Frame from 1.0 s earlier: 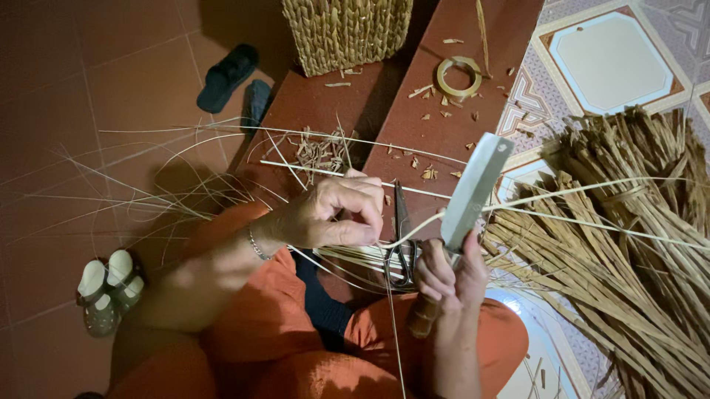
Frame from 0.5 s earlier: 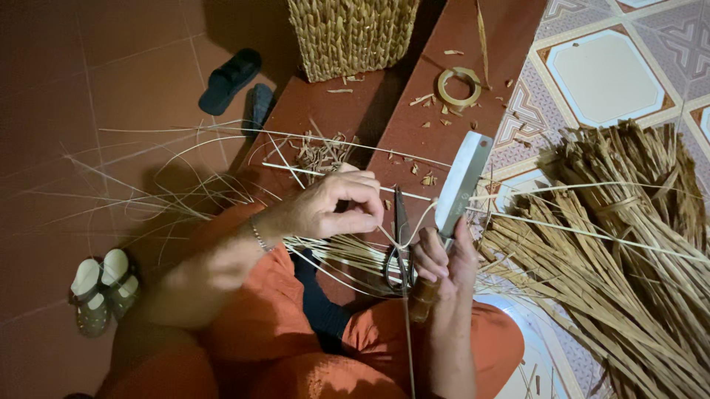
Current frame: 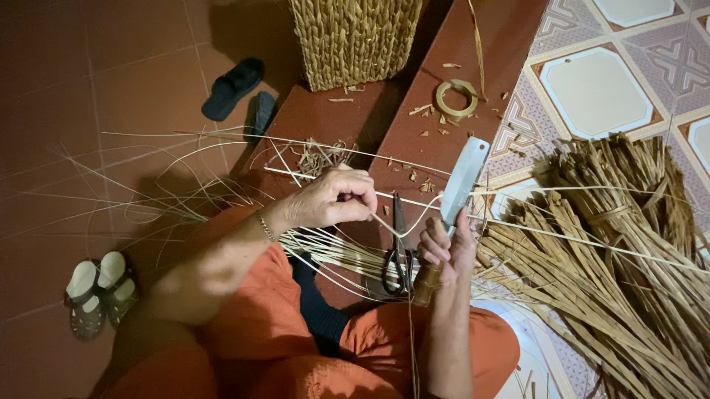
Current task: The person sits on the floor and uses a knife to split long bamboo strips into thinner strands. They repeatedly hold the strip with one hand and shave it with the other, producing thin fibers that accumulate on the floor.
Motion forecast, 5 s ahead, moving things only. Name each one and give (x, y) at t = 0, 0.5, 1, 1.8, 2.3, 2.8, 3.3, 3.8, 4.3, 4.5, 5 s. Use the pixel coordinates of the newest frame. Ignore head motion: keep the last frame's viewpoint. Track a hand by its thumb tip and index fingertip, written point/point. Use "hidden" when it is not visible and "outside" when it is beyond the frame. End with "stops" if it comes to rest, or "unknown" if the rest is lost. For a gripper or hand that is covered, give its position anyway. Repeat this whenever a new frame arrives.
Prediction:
wooden-handled cleaver knife: (449, 219) (477, 224) (417, 237) (426, 219) (431, 217) (428, 215) (428, 214) (429, 214) (428, 213) (430, 213) (417, 220)
long pale bamboo strip: (430, 204) (438, 206) (442, 219) (452, 193) (454, 189) (452, 186) (456, 184) (453, 183) (453, 186) (453, 186) (441, 188)
left hand: (368, 214)/(363, 215) (370, 210)/(372, 210) (380, 214)/(375, 209) (374, 202)/(374, 199) (369, 193)/(371, 194) (372, 202)/(376, 196) (370, 208)/(375, 202) (365, 207)/(364, 209) (367, 204)/(365, 206) (363, 208)/(358, 206) (349, 177)/(350, 181)
right hand: (469, 210)/(445, 205) (495, 218)/(470, 200) (435, 236)/(407, 219) (446, 207)/(417, 201) (451, 203)/(428, 211) (446, 197)/(426, 216) (447, 192)/(427, 211) (447, 191)/(426, 198) (445, 191)/(425, 190) (447, 190)/(427, 201) (436, 200)/(415, 218)

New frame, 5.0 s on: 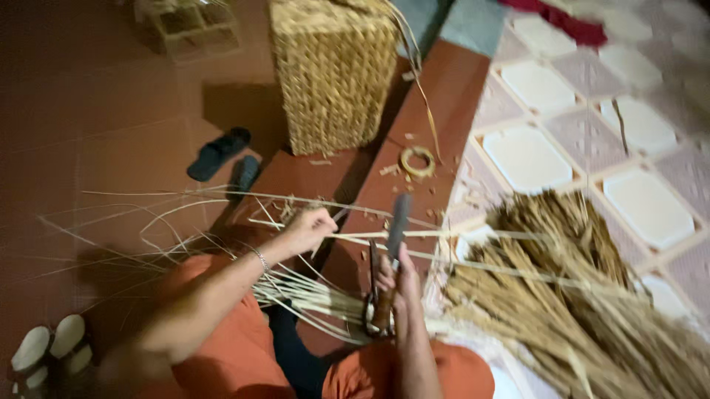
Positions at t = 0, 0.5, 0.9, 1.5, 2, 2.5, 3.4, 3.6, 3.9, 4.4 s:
wooden-handled cleaver knife: (392, 263) (378, 276) (364, 297) (397, 291) (397, 297) (450, 298) (503, 311) (489, 303) (487, 299) (480, 292)
long pale bamboo strip: (410, 234) (397, 240) (345, 234) (256, 276) (242, 248) (206, 263) (292, 275) (290, 294) hidden hidden
thin curved bamboo strand: (272, 197) (272, 197) (272, 197) (272, 197) (272, 197) (272, 197) (272, 197) (272, 197) (272, 197) (293, 209)
left hand: (331, 227)/(331, 230) (318, 247)/(318, 247) (238, 225)/(241, 222) (111, 278)/(113, 271) (103, 273)/(103, 263) (167, 232)/(166, 215) (388, 313)/(392, 316) (387, 349)/(379, 343) (419, 271)/(412, 270) (429, 237)/(430, 236)
right hand: (407, 245)/(390, 261) (389, 262)/(372, 262) (374, 287)/(360, 270) (414, 280)/(396, 273) (413, 285)/(398, 287) (469, 291)/(448, 278) (529, 312)/(509, 292) (514, 300)/(494, 283) (509, 298)/(489, 279) (502, 286)/(479, 268)

